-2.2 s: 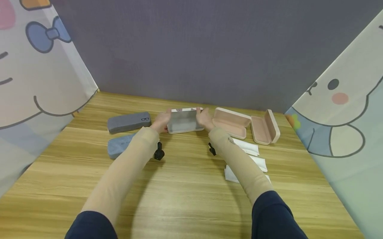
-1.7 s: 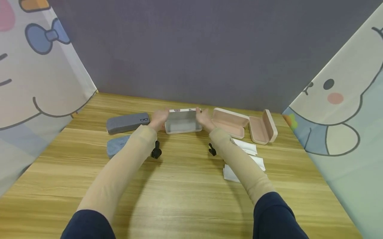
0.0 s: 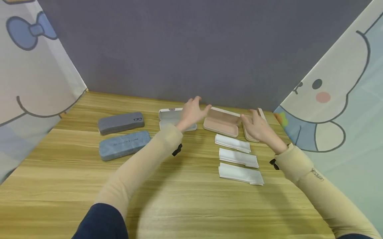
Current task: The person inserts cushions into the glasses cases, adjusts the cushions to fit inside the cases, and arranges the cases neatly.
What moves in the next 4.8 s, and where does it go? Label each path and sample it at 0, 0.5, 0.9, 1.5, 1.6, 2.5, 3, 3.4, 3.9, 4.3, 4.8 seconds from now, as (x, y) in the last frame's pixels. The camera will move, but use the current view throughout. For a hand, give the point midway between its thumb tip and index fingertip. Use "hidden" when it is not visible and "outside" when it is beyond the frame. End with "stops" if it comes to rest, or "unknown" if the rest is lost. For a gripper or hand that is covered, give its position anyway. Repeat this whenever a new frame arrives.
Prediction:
folded white cloth cushion: (241, 174) (241, 174) (241, 174) (241, 174) (241, 174) (241, 174) (240, 174) (240, 175) (234, 163) (220, 140) (201, 124)
left hand: (206, 101) (215, 116) (222, 138) (222, 160) (222, 160) (225, 164) (222, 167) (221, 168) (216, 158) (201, 138) (181, 120)
right hand: (249, 110) (267, 128) (266, 152) (258, 171) (258, 172) (265, 181) (262, 182) (263, 181) (258, 165) (244, 142) (223, 124)

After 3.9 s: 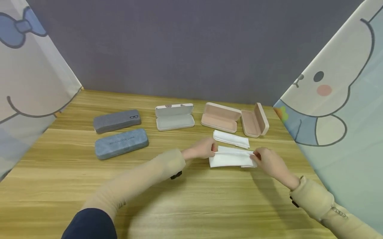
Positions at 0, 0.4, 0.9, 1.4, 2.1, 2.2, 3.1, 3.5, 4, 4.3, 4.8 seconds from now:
folded white cloth cushion: (232, 160) (218, 138) (198, 121) (184, 115) (178, 118) (177, 118) (176, 122) stops
left hand: (213, 156) (198, 136) (177, 117) (163, 111) (157, 114) (155, 115) (153, 118) (153, 116) (157, 116) (156, 109) (155, 107)
right hand: (256, 162) (242, 139) (220, 121) (206, 112) (197, 113) (196, 114) (190, 118) (191, 118) (191, 114) (191, 104) (191, 102)

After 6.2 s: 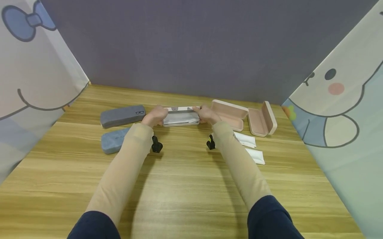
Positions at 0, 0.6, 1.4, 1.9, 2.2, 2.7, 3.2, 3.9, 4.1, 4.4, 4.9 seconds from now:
white glasses case with grey spots: (181, 116) (181, 117) (180, 118) (180, 117) (181, 117) (181, 117) (180, 118) (174, 110) (173, 108) stops
left hand: (164, 112) (164, 111) (161, 117) (161, 118) (162, 119) (161, 120) (160, 122) (156, 115) (156, 113) (156, 111) unknown
right hand: (193, 108) (196, 108) (195, 111) (196, 112) (196, 111) (195, 112) (194, 117) (186, 112) (184, 111) (182, 111) unknown

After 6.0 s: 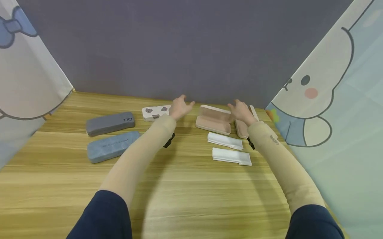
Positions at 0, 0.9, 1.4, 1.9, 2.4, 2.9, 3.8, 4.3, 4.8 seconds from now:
pink glasses case: (215, 119) (215, 120) (216, 119) (214, 120) (206, 121) (197, 123) (186, 126) stops
left hand: (189, 98) (199, 107) (202, 108) (199, 108) (192, 110) (182, 112) (167, 114) stops
right hand: (232, 100) (233, 117) (233, 116) (232, 113) (225, 115) (213, 116) (202, 117) stops

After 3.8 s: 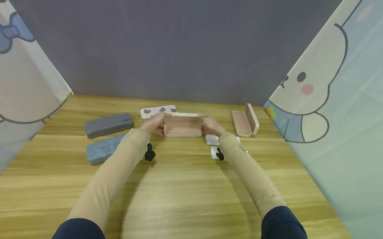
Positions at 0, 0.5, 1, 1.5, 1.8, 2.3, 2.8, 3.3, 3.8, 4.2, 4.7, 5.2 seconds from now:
folded white cloth cushion: (216, 153) (216, 153) (216, 153) (216, 153) (216, 153) (216, 153) (216, 153) (216, 153) (229, 151) (228, 150) (224, 152) hidden
left hand: (165, 114) (163, 115) (163, 113) (169, 97) (186, 97) (204, 104) (215, 118) (217, 141) (214, 150) stops
right hand: (200, 116) (197, 116) (199, 115) (215, 105) (229, 104) (249, 112) (256, 129) (253, 148) (249, 153) (247, 157) (248, 158) unknown

